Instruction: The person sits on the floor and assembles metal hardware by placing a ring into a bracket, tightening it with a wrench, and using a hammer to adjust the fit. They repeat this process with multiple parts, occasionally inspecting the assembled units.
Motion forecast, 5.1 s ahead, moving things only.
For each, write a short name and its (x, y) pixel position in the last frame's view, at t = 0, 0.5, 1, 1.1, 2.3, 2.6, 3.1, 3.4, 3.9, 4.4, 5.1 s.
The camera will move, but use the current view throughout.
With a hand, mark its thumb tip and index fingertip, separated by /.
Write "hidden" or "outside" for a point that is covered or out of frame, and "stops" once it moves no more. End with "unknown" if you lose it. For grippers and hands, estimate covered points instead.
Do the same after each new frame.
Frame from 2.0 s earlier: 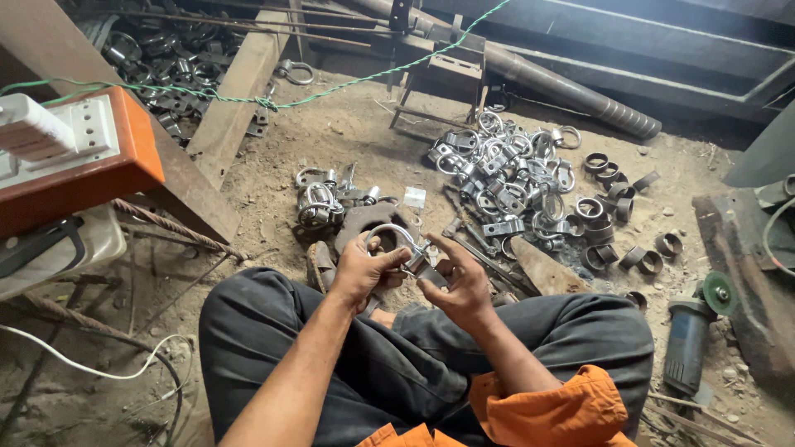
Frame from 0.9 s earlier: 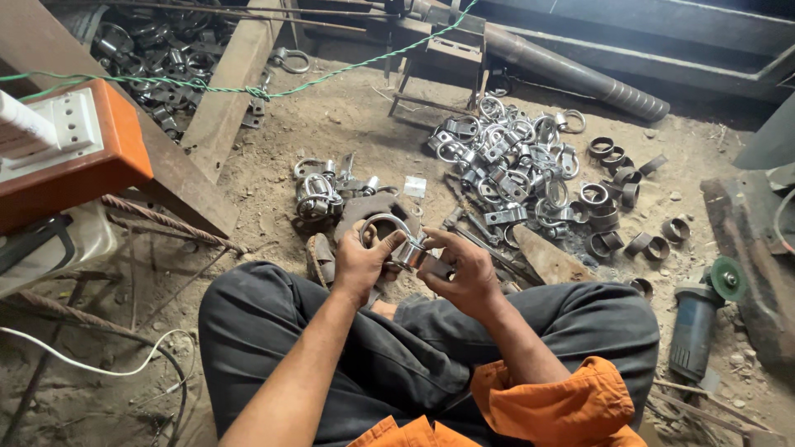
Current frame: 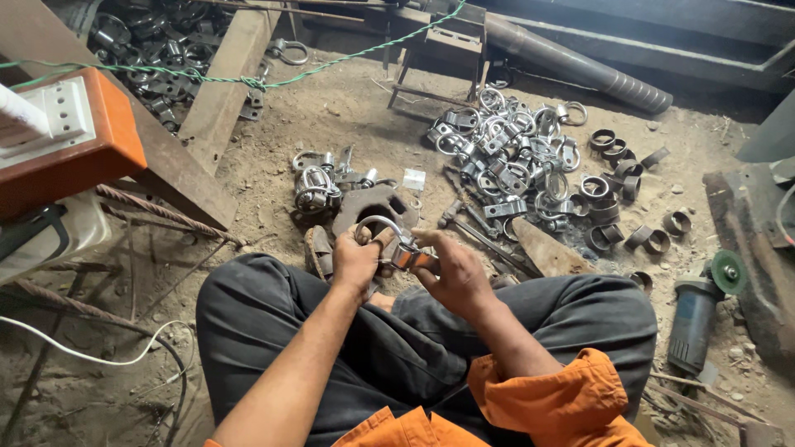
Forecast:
steel ring and bracket assembly: (400, 245) (408, 244) (431, 260) (431, 259) (423, 281) (420, 285) (423, 251) (419, 249) (424, 245) (425, 243) (413, 244)
left hand: (393, 231)/(385, 233) (394, 232)/(394, 236) (437, 284)/(427, 225) (434, 286)/(430, 230) (424, 247)/(421, 271) (420, 246)/(415, 279) (411, 239)/(426, 245) (405, 239)/(425, 238) (408, 241)/(430, 234) (411, 247)/(427, 236) (420, 246)/(423, 243)
right hand: (414, 270)/(417, 231) (407, 272)/(425, 224) (424, 280)/(423, 235) (432, 280)/(427, 235) (444, 292)/(425, 250) (444, 298)/(421, 254) (438, 257)/(444, 239) (442, 258)/(438, 247) (444, 252)/(436, 240) (447, 253)/(438, 242) (449, 241)/(445, 237)

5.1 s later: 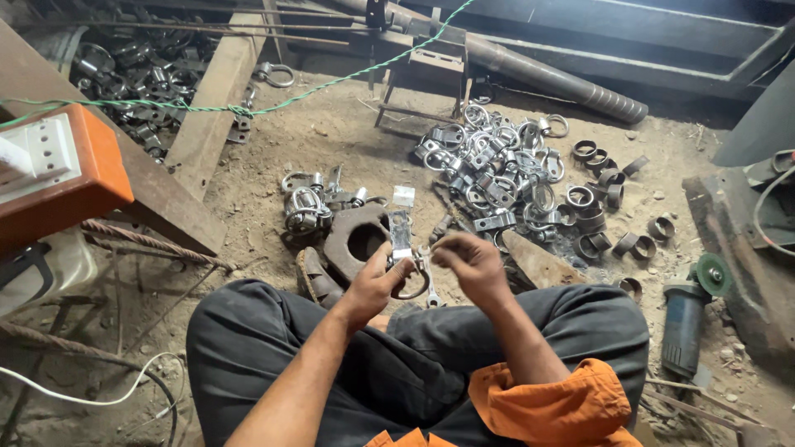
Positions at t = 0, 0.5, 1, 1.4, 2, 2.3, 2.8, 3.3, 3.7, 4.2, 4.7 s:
steel ring and bracket assembly: (404, 257) (399, 253) (402, 256) (373, 240) (357, 240) (355, 239) (357, 241) (358, 241) (357, 240) (362, 240) (368, 241)
left hand: (411, 259)/(414, 256) (401, 251)/(410, 247) (408, 258)/(410, 242) (401, 248)/(386, 236) (384, 240)/(369, 234) (382, 239)/(367, 234) (381, 241)/(370, 236) (381, 238)/(371, 234) (379, 237)/(368, 236) (374, 233)/(376, 235) (375, 234)/(382, 239)
right hand: (439, 253)/(435, 249) (425, 264)/(415, 271) (420, 264)/(415, 274) (459, 254)/(460, 251) (406, 328)/(412, 322) (410, 296)/(418, 306) (421, 309)/(423, 310) (428, 278)/(430, 276) (440, 253)/(443, 252) (437, 319)/(442, 309) (426, 287)/(436, 286)

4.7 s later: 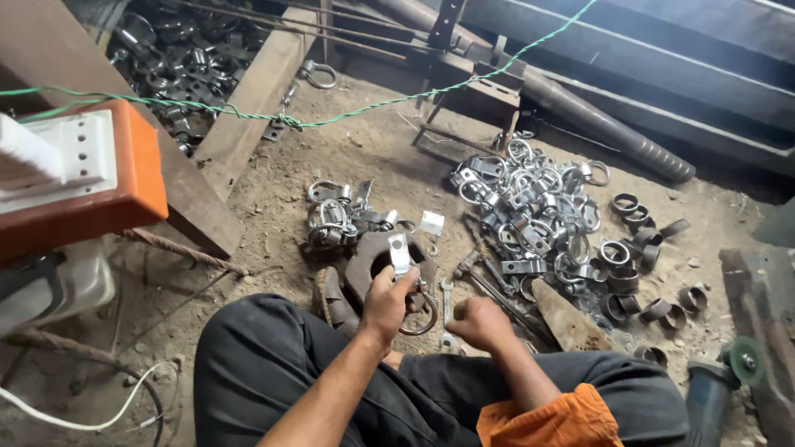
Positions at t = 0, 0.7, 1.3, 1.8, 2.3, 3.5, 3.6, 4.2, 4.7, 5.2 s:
steel ring and bracket assembly: (405, 276) (434, 305) (433, 308) (433, 310) (441, 306) (406, 286) (408, 286) (405, 285) (419, 305) (432, 323)
silver open-end wrench: (447, 313) (447, 313) (447, 313) (447, 313) (447, 313) (447, 313) (447, 313) (444, 311) (517, 325) (480, 363)
left hand: (414, 271)/(419, 275) (444, 313)/(440, 303) (447, 318)/(445, 300) (443, 317)/(441, 304) (451, 314)/(449, 298) (414, 277)/(419, 283) (413, 274)/(419, 281) (408, 273)/(413, 286) (412, 279)/(422, 297) (427, 289)/(435, 312)
right hand: (450, 326)/(460, 326) (456, 316)/(453, 303) (481, 297)/(457, 298) (465, 314)/(456, 302) (458, 309)/(458, 303) (440, 330)/(463, 332) (436, 339)/(459, 326) (449, 322)/(451, 330) (503, 329)/(496, 290) (471, 347)/(462, 333)

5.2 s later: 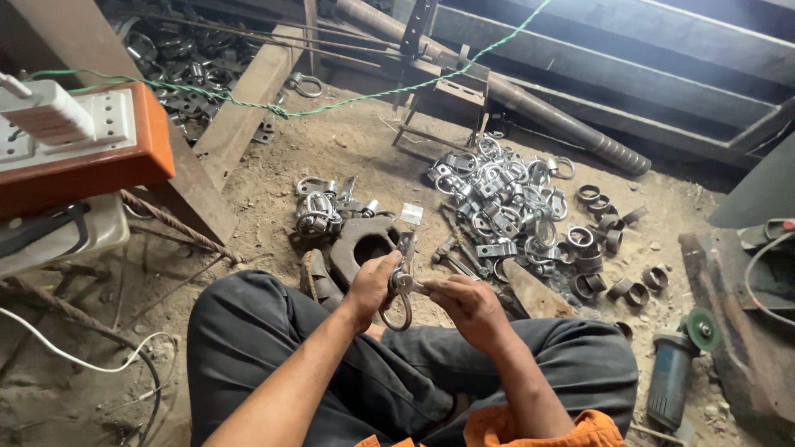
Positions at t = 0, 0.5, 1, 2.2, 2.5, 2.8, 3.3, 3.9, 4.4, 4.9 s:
steel ring and bracket assembly: (401, 283) (412, 296) (402, 270) (412, 292) (414, 296) (401, 267) (398, 267) (403, 279) (398, 257) (407, 275)
silver open-end wrench: (429, 288) (440, 293) (431, 289) (442, 289) (442, 293) (430, 286) (440, 277) (430, 292) (422, 288) (443, 281)
left hand: (396, 254)/(404, 274) (422, 323)/(428, 292) (425, 303)/(414, 262) (421, 323)/(431, 288) (420, 330)/(432, 295) (428, 296)/(416, 261) (423, 295)/(416, 259) (423, 311)/(419, 274) (417, 277)/(399, 252) (427, 302)/(424, 269)
right hand: (432, 297)/(424, 285) (447, 297)/(441, 285) (439, 295)/(436, 305) (443, 294)/(442, 288) (445, 296)/(445, 289) (438, 290)/(434, 296) (446, 283)/(445, 278) (435, 297)/(435, 305) (421, 292)/(420, 316) (443, 288)/(460, 299)

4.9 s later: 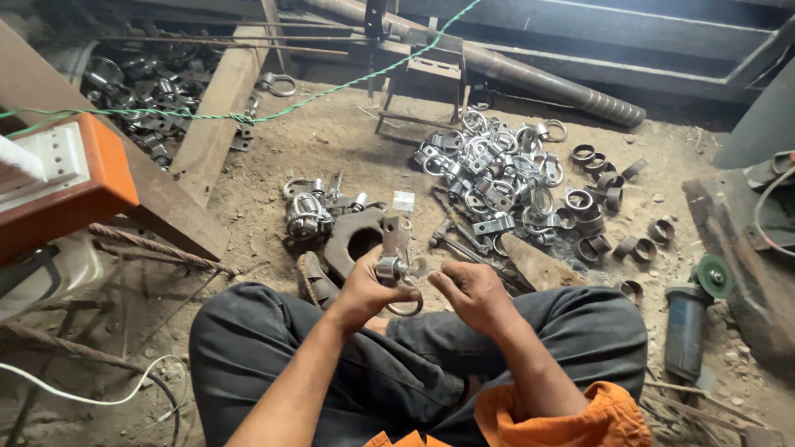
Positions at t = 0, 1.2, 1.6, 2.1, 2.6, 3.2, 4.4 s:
steel ring and bracket assembly: (394, 267) (392, 267) (388, 264) (442, 238) (512, 227) (525, 223) (482, 234)
silver open-end wrench: (427, 269) (423, 278) (442, 269) (471, 242) (547, 231) (569, 224) (523, 220)
left hand: (417, 292)/(411, 258) (418, 296)/(409, 259) (395, 261)/(399, 262) (416, 225)/(429, 244) (412, 270)/(404, 269) (417, 265)/(405, 265) (393, 260)/(396, 249)
right hand: (432, 276)/(452, 284) (423, 296)/(443, 294) (423, 293)/(428, 273) (460, 255)/(467, 262) (527, 227)/(524, 215) (546, 221)/(537, 218) (501, 222)/(492, 222)

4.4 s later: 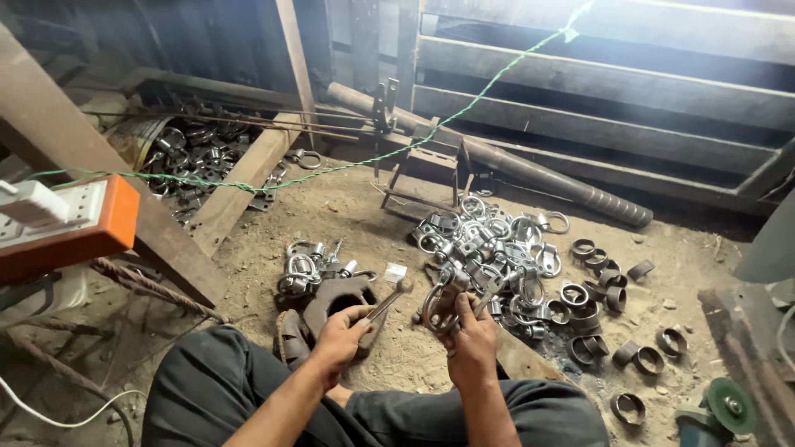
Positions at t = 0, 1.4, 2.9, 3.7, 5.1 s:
steel ring and bracket assembly: (445, 305) (393, 324) (381, 315) (356, 301) (355, 305)
silver open-end wrench: (486, 298) (427, 314) (407, 304) (371, 322) (374, 336)
dark steel wrench: (384, 304) (375, 309) (363, 331) (339, 372) (331, 372)
left hand: (369, 319)/(375, 310) (372, 316)/(377, 314) (380, 330)/(382, 339) (347, 296)/(354, 319) (343, 302)/(353, 318)
right hand: (464, 297)/(456, 296) (401, 319)/(398, 318) (388, 316)/(383, 322) (375, 325)/(374, 317) (376, 341)/(375, 349)

